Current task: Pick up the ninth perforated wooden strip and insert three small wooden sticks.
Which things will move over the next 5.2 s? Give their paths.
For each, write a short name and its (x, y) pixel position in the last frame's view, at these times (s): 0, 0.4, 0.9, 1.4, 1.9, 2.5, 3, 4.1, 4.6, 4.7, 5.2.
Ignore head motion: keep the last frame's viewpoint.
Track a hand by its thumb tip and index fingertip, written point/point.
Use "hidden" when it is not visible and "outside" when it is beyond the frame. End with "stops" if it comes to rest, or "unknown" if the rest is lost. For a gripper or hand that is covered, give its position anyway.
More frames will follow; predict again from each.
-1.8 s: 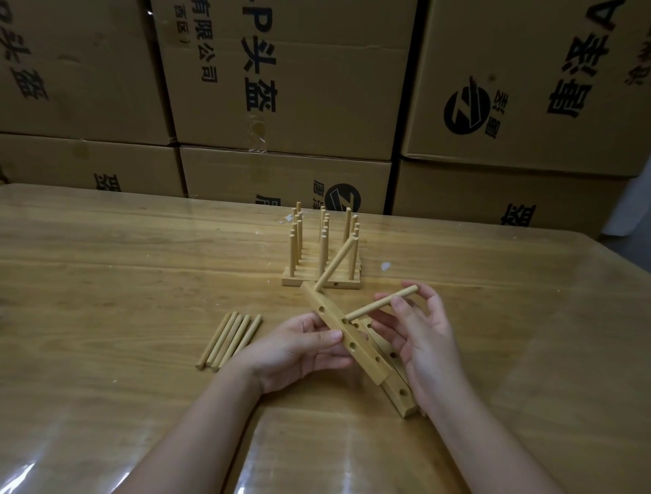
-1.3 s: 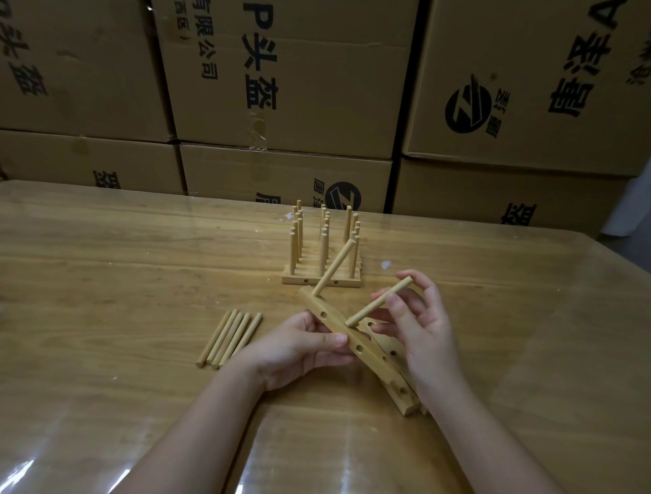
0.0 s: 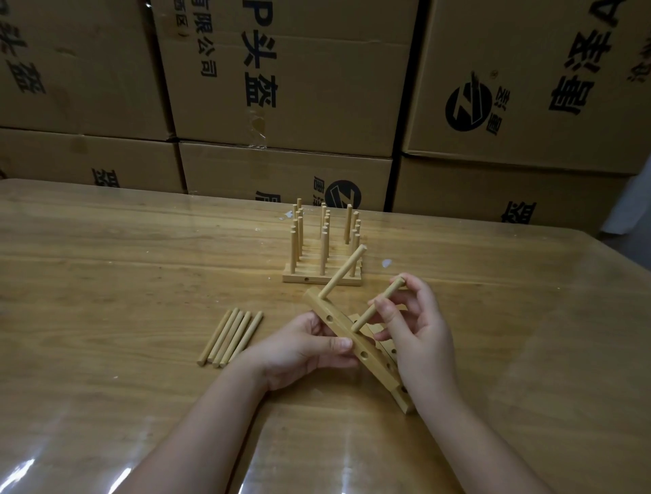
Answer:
perforated wooden strip: (352, 339) (343, 326) (328, 304) (323, 299) (313, 290) (321, 298) (319, 301) (328, 312) stops
small wooden stick: (343, 272) (325, 256) (298, 243) (287, 240) (272, 237) (281, 250) (284, 257) (310, 259) (301, 261) (299, 264) (305, 267)
small wooden stick: (377, 305) (362, 286) (332, 261) (323, 254) (310, 246) (324, 259) (329, 269) (349, 284) (343, 280) (342, 283) (348, 285)
small wooden stick: hidden hidden (319, 352) (330, 354) (363, 321) (399, 297) (398, 298) (386, 311) (387, 305) stops
left hand: (353, 345)/(363, 324) (340, 332)/(347, 317) (329, 313)/(334, 298) (325, 305)/(332, 294) (313, 299)/(317, 287) (326, 302)/(331, 292) (328, 301)/(342, 296) (337, 312)/(351, 309) (335, 309)/(347, 304) stops
right hand: (376, 297)/(391, 273) (394, 305)/(380, 291) (379, 319)/(361, 313) (335, 384)/(326, 380) (357, 332)/(358, 317) (412, 290)/(412, 278) (405, 291)/(407, 279) (380, 305)/(381, 274) (377, 308)/(377, 291) (374, 313)/(369, 306) (376, 318)/(374, 312)

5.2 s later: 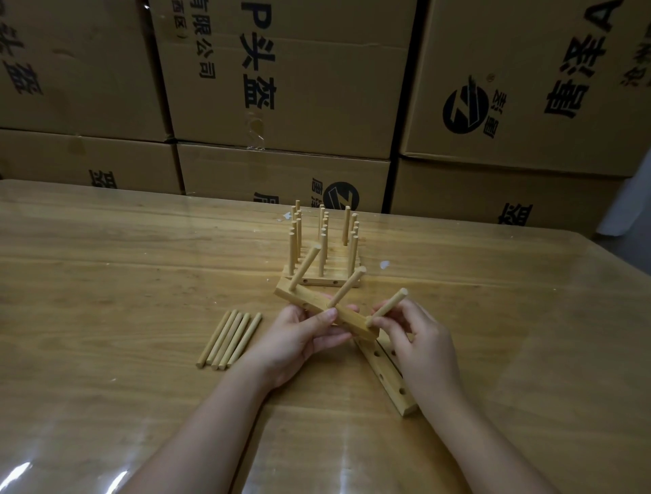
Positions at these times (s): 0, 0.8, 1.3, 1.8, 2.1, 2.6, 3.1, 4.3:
small wooden stick: (304, 269) (295, 263) (299, 260) (294, 257) (294, 256) (303, 250) (311, 253) (294, 256)
small wooden stick: (347, 287) (338, 281) (339, 279) (335, 276) (336, 274) (342, 270) (345, 274) (338, 270)
small wooden stick: (388, 306) (384, 296) (384, 295) (380, 292) (380, 290) (383, 285) (385, 296) (381, 284)
right hand: (374, 320)/(373, 313) (372, 313)/(370, 294) (370, 314)/(358, 308) (368, 312)/(356, 307) (370, 312)/(357, 306) (367, 310)/(358, 305) (375, 308)/(358, 292) (372, 301)/(370, 289)

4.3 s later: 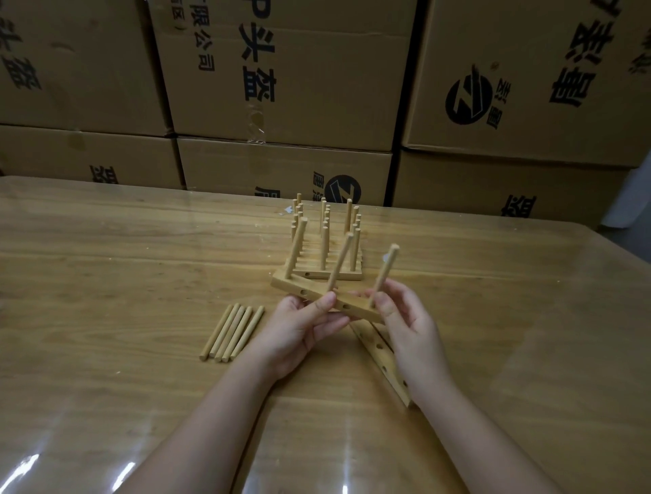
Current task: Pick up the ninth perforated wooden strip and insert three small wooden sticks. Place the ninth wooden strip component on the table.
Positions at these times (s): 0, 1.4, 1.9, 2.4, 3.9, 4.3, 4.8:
perforated wooden strip: (329, 298) (347, 303) (344, 302) (318, 281) (322, 275) stops
small wooden stick: (296, 249) (318, 263) (310, 268) (289, 252) (294, 246) stops
small wooden stick: (340, 262) (357, 268) (350, 268) (322, 253) stops
small wooden stick: (384, 275) (395, 271) (387, 267) (356, 253) (356, 248) stops
perforated wooden strip: (421, 358) (421, 358) (421, 358) (421, 358) (421, 358) (421, 358) (415, 346)
left hand: (334, 295)/(352, 292) (309, 299)/(304, 279) (305, 305)/(302, 294) (286, 282)/(278, 271) (301, 277)/(286, 258) (356, 321)/(371, 307) (397, 342)/(404, 323)
right hand: (375, 293)/(372, 280) (390, 307)/(388, 295) (385, 304)/(386, 291) (387, 302)/(386, 297) (358, 339)/(363, 303) (370, 322)/(377, 290) (394, 311)/(404, 295)

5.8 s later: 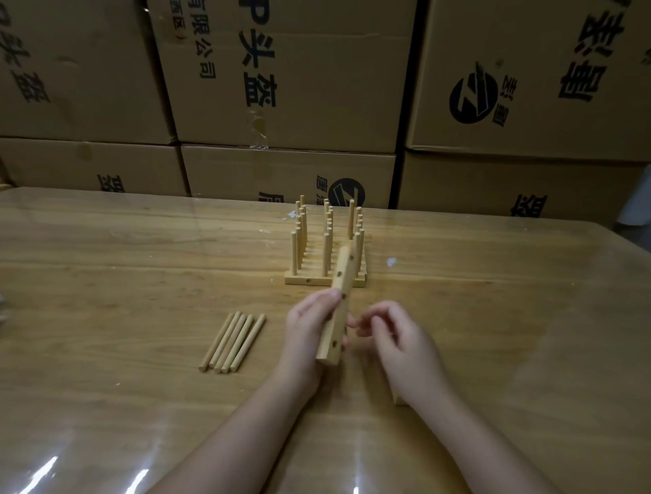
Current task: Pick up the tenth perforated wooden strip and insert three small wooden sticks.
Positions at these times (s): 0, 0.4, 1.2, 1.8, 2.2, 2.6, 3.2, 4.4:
perforated wooden strip: (338, 304) (290, 290) (328, 304) (343, 314) (349, 315) (352, 307) (355, 309) (349, 307)
small wooden stick: hidden hidden (377, 303) (393, 292) (401, 291) (402, 292) (405, 297) (400, 293)
left hand: (339, 291)/(346, 297) (281, 278)/(290, 282) (319, 290)/(341, 295) (343, 299)/(354, 280) (352, 303)/(360, 281) (351, 305)/(361, 281) (353, 309)/(364, 282) (345, 304)/(356, 284)
right hand: (372, 318)/(361, 316) (312, 378)/(292, 351) (384, 317)/(380, 312) (400, 303)/(393, 296) (411, 301)/(405, 290) (412, 302)/(410, 290) (415, 303)/(411, 297) (429, 297)/(417, 311)

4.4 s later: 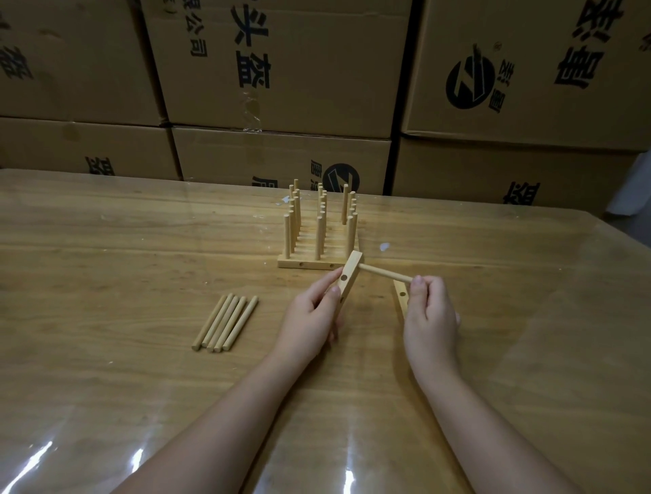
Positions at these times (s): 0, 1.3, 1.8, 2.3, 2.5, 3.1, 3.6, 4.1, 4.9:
perforated wooden strip: (341, 288) (315, 287) (262, 255) (247, 250) (257, 259) (300, 280) (321, 284) (327, 290) (335, 297)
small wooden stick: (391, 275) (337, 229) (255, 184) (245, 176) (254, 188) (318, 222) (341, 222) (358, 229) (375, 242)
small wooden stick: (241, 323) (241, 323) (241, 323) (282, 324) (298, 324) (345, 324) (368, 289) (360, 292) (381, 291)
bunch of small wooden sticks: (217, 322) (217, 322) (217, 322) (214, 336) (234, 337) (311, 339) stops
left hand: (336, 286)/(348, 266) (305, 271)/(324, 275) (250, 245)/(268, 247) (229, 238)/(251, 236) (243, 249)/(261, 251) (296, 270)/(309, 273) (319, 271)/(342, 279) (330, 282)/(339, 280) (339, 296)/(342, 286)
right hand: (419, 278)/(407, 292) (333, 322)/(333, 325) (271, 346)/(267, 320) (230, 339)/(219, 318) (277, 346)/(274, 319) (340, 336)/(337, 323) (374, 302)/(366, 293) (371, 295)/(357, 283) (393, 302)/(373, 285)

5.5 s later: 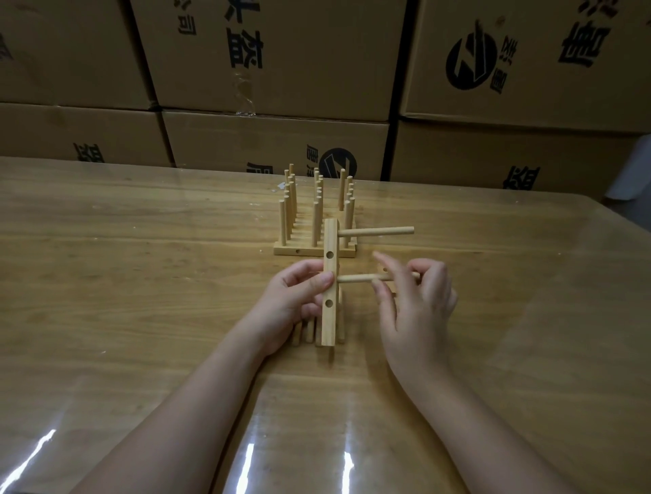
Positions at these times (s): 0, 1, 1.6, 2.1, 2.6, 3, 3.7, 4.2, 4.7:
perforated wooden strip: (331, 281) (324, 276) (327, 280) (329, 282) (328, 281) (307, 262) (299, 260) (282, 263) (286, 265)
small wooden stick: (376, 231) (367, 222) (367, 225) (372, 230) (370, 229) (302, 199) (290, 198) (299, 203) (316, 210)
small wooden stick: (378, 277) (369, 275) (371, 275) (374, 277) (374, 276) (321, 222) (315, 223) (303, 235) (318, 248)
small wooden stick: (341, 316) (341, 316) (341, 316) (341, 316) (341, 316) (341, 316) (356, 294) (322, 293) (318, 302)
left hand: (336, 280)/(343, 273) (329, 273)/(337, 269) (331, 275)/(341, 271) (330, 279)/(343, 273) (331, 277)/(342, 272) (302, 255)/(315, 256) (296, 253)/(307, 247) (279, 249)/(298, 251) (284, 249)/(304, 244)
right hand: (378, 280)/(378, 255) (400, 270)/(387, 291) (401, 268)/(389, 287) (398, 269)/(389, 291) (400, 267)/(386, 287) (335, 321)/(334, 307) (363, 300)/(367, 295) (347, 297)/(335, 288) (347, 302)/(331, 294)

